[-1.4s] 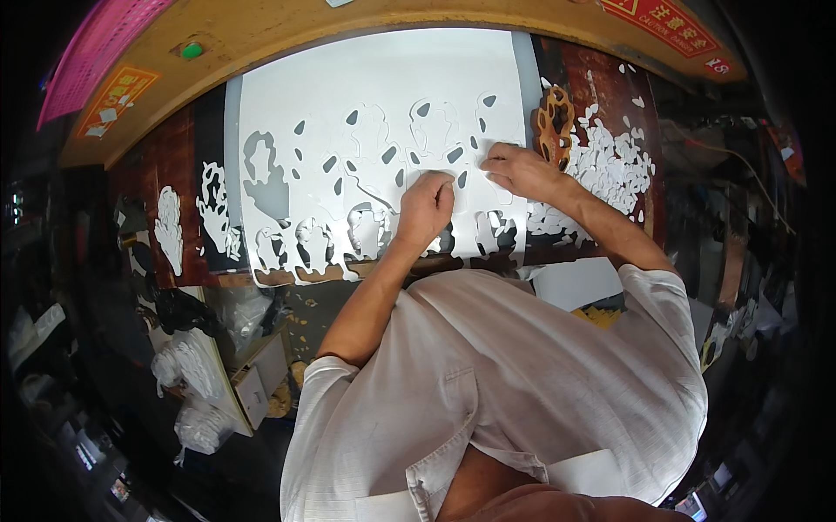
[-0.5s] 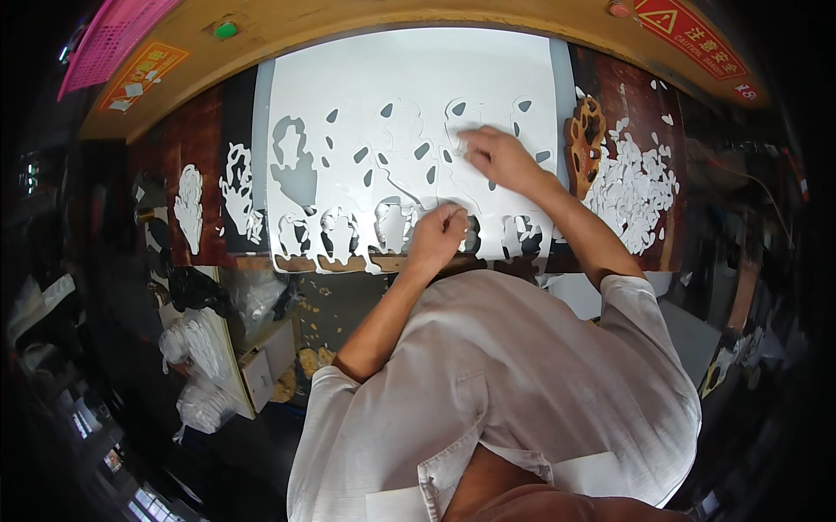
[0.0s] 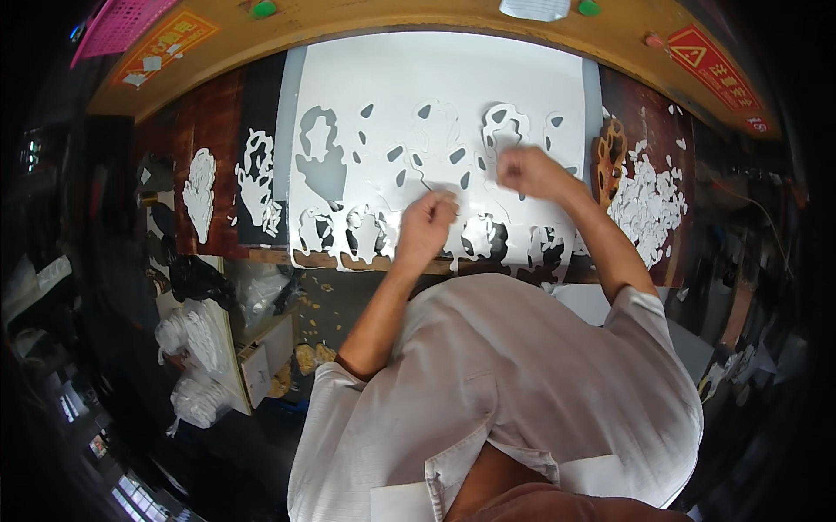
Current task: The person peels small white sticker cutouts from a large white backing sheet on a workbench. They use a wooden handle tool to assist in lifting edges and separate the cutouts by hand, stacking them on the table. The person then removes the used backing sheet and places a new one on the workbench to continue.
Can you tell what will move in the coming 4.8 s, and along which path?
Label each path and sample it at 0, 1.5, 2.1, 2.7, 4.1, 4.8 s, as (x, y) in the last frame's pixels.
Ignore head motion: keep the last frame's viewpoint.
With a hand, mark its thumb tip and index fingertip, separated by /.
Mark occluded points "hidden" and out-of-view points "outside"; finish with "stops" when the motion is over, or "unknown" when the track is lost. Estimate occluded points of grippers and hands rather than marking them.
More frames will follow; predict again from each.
left hand: (448, 201)/(454, 198) (438, 210)/(450, 211) (435, 187)/(446, 192) (437, 185)/(449, 201) (381, 182)/(386, 195) (489, 232)/(493, 235)
right hand: (502, 176)/(499, 169) (454, 189)/(437, 174) (457, 192)/(452, 190) (467, 215)/(468, 209) (391, 189)/(393, 187) (546, 190)/(539, 182)

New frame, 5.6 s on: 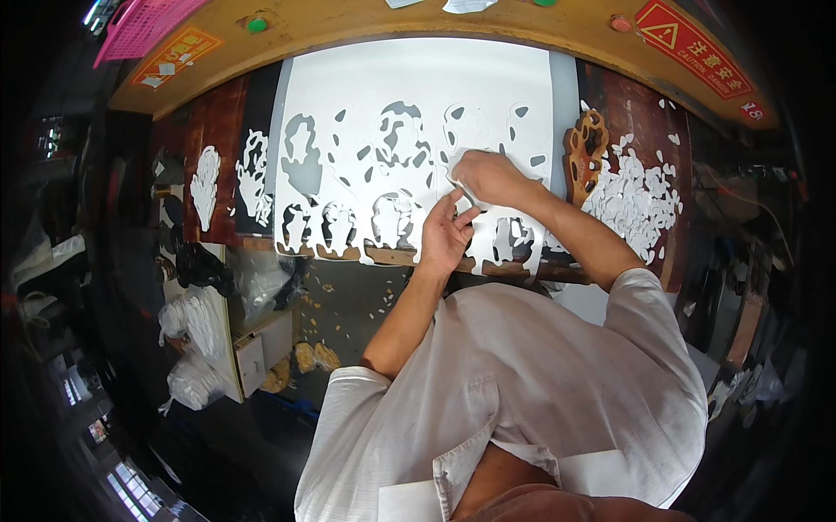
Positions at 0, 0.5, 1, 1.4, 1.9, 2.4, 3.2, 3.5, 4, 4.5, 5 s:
bunch of white cutouts: (524, 151) (524, 151) (524, 151) (524, 151) (524, 151) (524, 151) (524, 151) (524, 151) (524, 151) (529, 126) outside
left hand: (445, 196)/(456, 192) (472, 193)/(467, 194) (494, 229)/(486, 232) (512, 217)/(518, 215) (504, 201)/(512, 191) (498, 196)/(508, 189) (500, 191)/(513, 192) (496, 188)/(511, 183) (499, 191)/(516, 189) (499, 191)/(514, 188) (490, 225)/(482, 227)
right hand: (464, 179)/(457, 177) (459, 167)/(452, 167) (538, 215)/(536, 218) (523, 177)/(506, 163) (518, 180)/(505, 166) (520, 177)/(503, 166) (521, 181)/(516, 174) (521, 179)/(520, 175) (557, 215)/(551, 185) (555, 123)/(557, 129) outside

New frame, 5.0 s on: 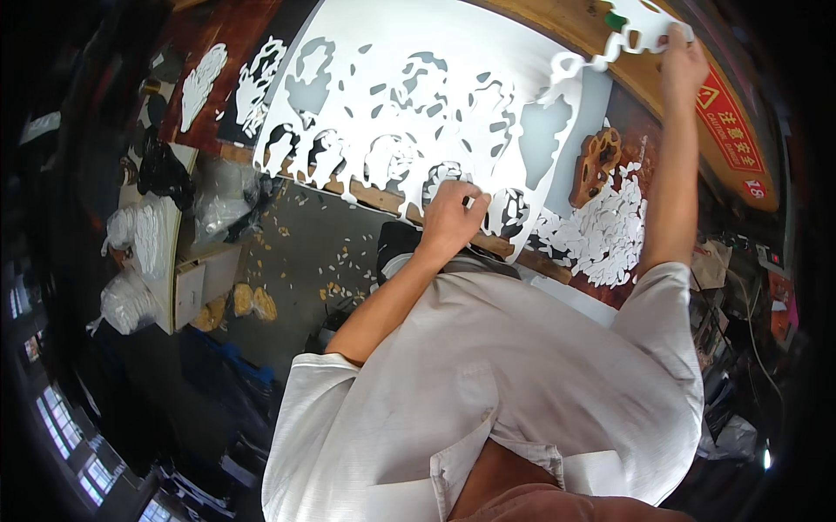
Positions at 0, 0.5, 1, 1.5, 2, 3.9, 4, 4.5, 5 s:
large white sheet: (425, 104) (426, 105) (427, 98) (424, 101) (428, 94) (431, 88) (431, 79) stops
bunch of white cutouts: (634, 29) (576, 38) (485, 106) outside hidden outside outside outside (193, 76)
left hand: (487, 196)/(477, 197) (470, 181)/(469, 194) (461, 162)/(467, 170) (449, 174)/(444, 180) (436, 173)/(447, 146) (358, 128)/(353, 140) (351, 123)/(350, 131) (276, 48)/(295, 53) (248, 114)/(257, 114)
right hand: (672, 26)/(663, 29) (604, 58)/(603, 46) (486, 159)/(470, 144) (520, 3)/outside (486, 156)/(444, 129) outside unknown

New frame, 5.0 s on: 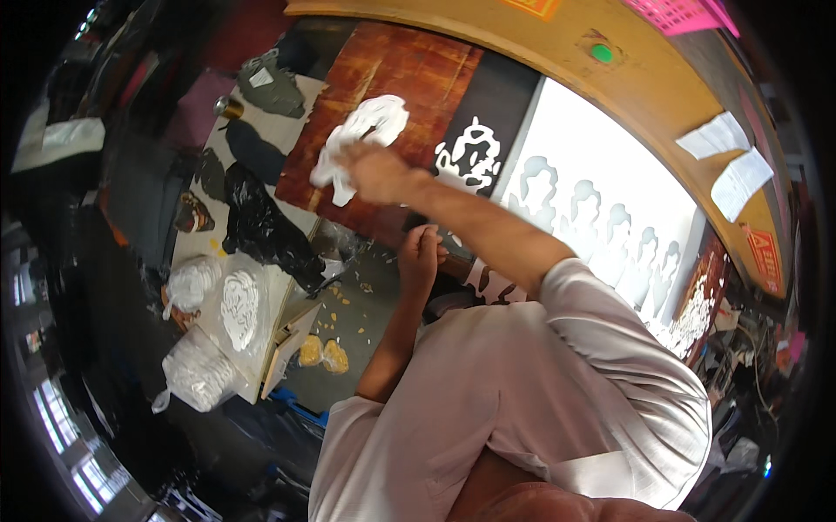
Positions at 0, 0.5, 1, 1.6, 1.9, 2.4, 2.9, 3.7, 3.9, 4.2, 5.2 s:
white perforated cutout stack: (468, 157) (465, 171) (514, 202) (585, 285) (621, 300) (600, 328) (576, 314) (534, 310) (531, 308) (544, 302) (361, 125)
left hand: (431, 231)/(437, 229) (463, 196)/(432, 184) (504, 227)/(504, 215) (560, 278)/(574, 276) (594, 297)/(606, 285) (604, 301)/(599, 296) (581, 289)/(583, 292) (546, 280)/(542, 276) (534, 281)/(529, 280) (551, 273)/(543, 274) (363, 137)/(324, 113)
right hand: (343, 176)/(328, 154) (553, 188)/(546, 182) (507, 224)/(510, 203) (596, 252)/(596, 251) (636, 285)/(627, 266) (601, 305)/(604, 291) (582, 305)/(574, 287) (545, 285)/(536, 275) (546, 277)/(537, 270) (590, 271)/(573, 256) (588, 306)/(580, 300)

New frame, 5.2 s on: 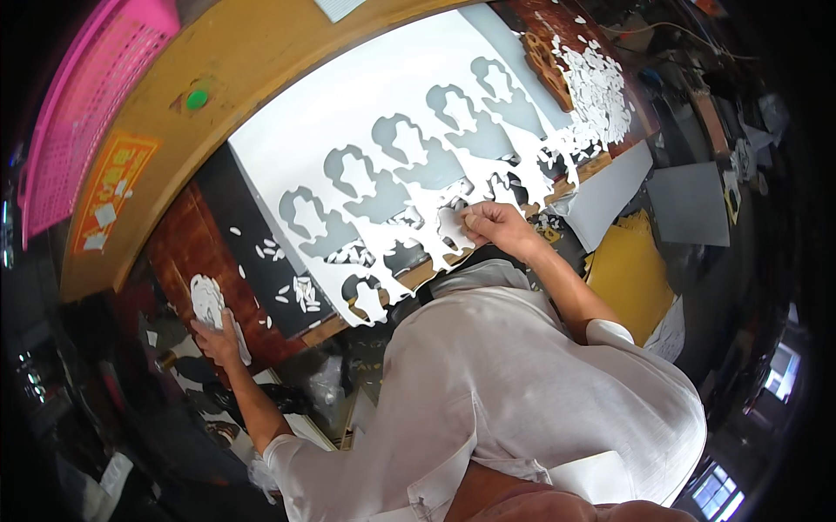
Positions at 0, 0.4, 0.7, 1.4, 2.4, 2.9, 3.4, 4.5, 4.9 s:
large white sheet: (398, 144) (385, 147) (406, 163) (413, 157) (441, 139) stops
wooden cutting die: (546, 70) (546, 70) (546, 70) (535, 53) (299, 171) (297, 169) (312, 190) hidden hidden
white perforated cutout stack: (213, 308) (223, 328) stops
red-brown sliding worktable with mats: (402, 163) (402, 163) (402, 163) (402, 163) (402, 163) (402, 163) (399, 172) (442, 185) (389, 225)
left hand: (224, 310)/(195, 324) (311, 273)/(294, 283) (349, 310)/(345, 323) (349, 222)/(325, 207) (329, 236)/(320, 225) (327, 236)/(322, 226) (342, 281)/(319, 267) (326, 261)/(306, 250) (341, 279)/(320, 269)
right hand: (467, 219)/(460, 220) (550, 138)/(556, 128) (572, 174)/(567, 173) (526, 77)/(533, 56) (313, 211)/(301, 182) (318, 209)/(299, 179) (394, 195)/(392, 171) (429, 213)/(434, 206) (442, 230)/(444, 218)

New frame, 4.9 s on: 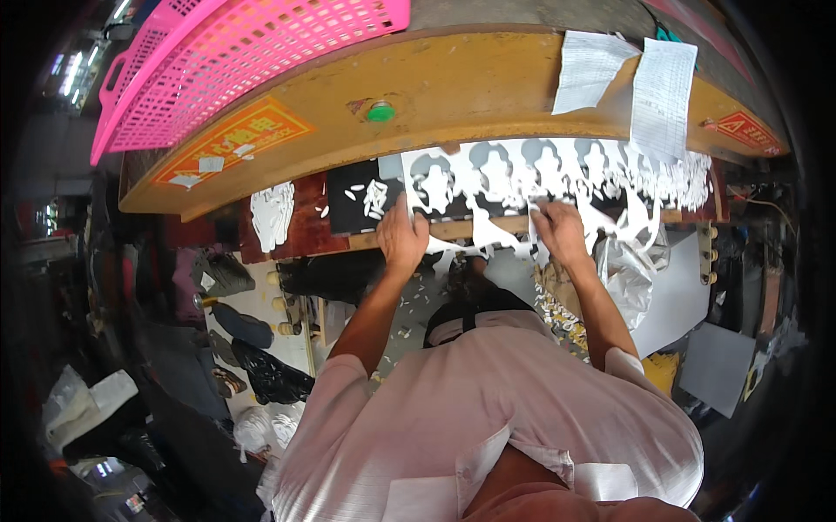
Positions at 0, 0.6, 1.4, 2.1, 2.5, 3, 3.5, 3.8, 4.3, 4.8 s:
wooden cutting die: hidden (436, 210) (495, 208) (509, 228) (508, 234) (506, 242) (487, 217) (488, 223) (487, 219) hidden
red-brown sliding worktable with mats: (490, 189) (518, 251) (518, 251) (553, 271) (529, 310) (534, 284) (516, 244) (516, 244) (516, 244) (547, 287)
left hand: (417, 217)/(404, 197) (433, 262)/(432, 263) (456, 271)/(453, 273) (461, 282)/(459, 278) (514, 327)/(500, 330) (516, 334)/(510, 334) (490, 275)/(465, 246) (493, 275)/(467, 246) (487, 271)/(464, 244) (493, 296)/(485, 279)
right hand: (536, 215)/(541, 209) (440, 257)/(429, 228) (506, 258)/(495, 233) (587, 250)/(583, 243) (570, 306)/(567, 295) (532, 283)/(536, 256) (497, 258)/(502, 221) (498, 264)/(504, 230) (508, 257)/(516, 228) (632, 267)/(645, 249)

